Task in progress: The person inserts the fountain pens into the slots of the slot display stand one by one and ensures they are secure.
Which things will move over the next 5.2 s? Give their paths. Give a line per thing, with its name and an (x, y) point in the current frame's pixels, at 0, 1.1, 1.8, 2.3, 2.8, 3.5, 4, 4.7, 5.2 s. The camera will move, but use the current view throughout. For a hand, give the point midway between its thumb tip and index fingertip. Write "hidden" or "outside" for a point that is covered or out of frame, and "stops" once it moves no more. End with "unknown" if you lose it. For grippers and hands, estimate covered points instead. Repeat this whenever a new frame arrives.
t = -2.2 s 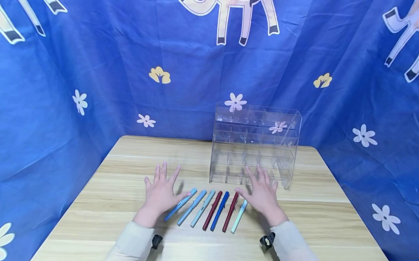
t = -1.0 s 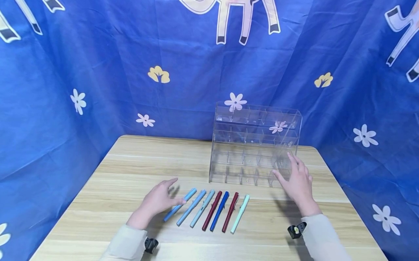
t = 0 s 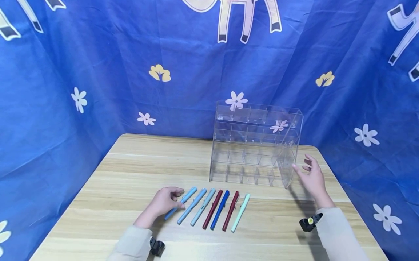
sky blue fountain pen with white cap tip: (181, 203) (178, 201) (184, 174) (193, 155) (201, 133) (216, 118) (227, 117) (241, 122) (246, 126)
left hand: (173, 200) (171, 199) (175, 171) (182, 153) (189, 131) (203, 113) (215, 113) (229, 120) (234, 122)

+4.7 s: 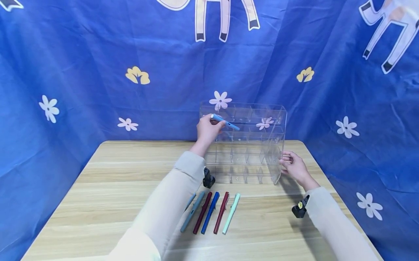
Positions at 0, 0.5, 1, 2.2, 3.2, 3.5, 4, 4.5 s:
sky blue fountain pen with white cap tip: (225, 123) (230, 126) (234, 130) stops
left hand: (213, 121) (219, 122) (219, 126) (217, 123) (217, 124) (216, 124) (205, 121) (184, 135)

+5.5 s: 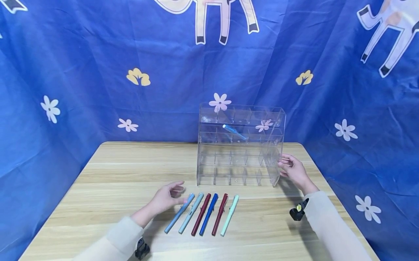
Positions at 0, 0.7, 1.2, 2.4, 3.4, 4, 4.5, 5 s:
dusty blue fountain pen with black cap tip: (180, 213) (180, 213) (178, 211) (179, 190) (186, 139) (198, 122) (211, 127) (217, 131)
left hand: (174, 192) (175, 207) (171, 208) (168, 181) (169, 132) (181, 119) (194, 123) (199, 125)

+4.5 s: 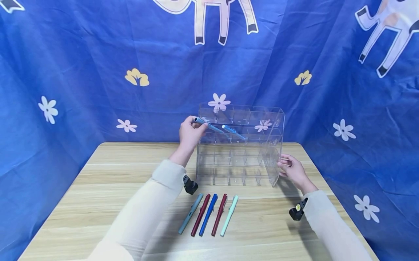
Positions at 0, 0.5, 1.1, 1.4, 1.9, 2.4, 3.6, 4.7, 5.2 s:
dusty blue fountain pen with black cap tip: (210, 127) (216, 131) stops
left hand: (193, 123) (199, 126) (202, 127) (201, 128) (196, 124) (196, 125) (161, 149) (180, 201) (185, 206)

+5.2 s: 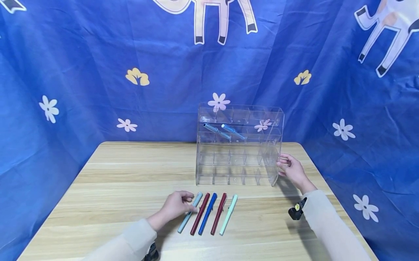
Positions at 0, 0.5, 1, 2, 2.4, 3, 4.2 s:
pale gray-teal fountain pen: (190, 212) (187, 211) (186, 208) (182, 146) (180, 129) (189, 124) (202, 130)
left hand: (184, 205) (182, 206) (179, 202) (166, 142) (164, 124) (174, 121) (188, 125)

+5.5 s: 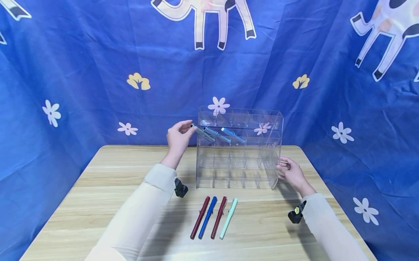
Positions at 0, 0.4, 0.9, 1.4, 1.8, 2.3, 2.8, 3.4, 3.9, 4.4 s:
left hand: (183, 124) (183, 125) (182, 125) (170, 136) (164, 159) (172, 187) (185, 199) (192, 207) (192, 208) (190, 204)

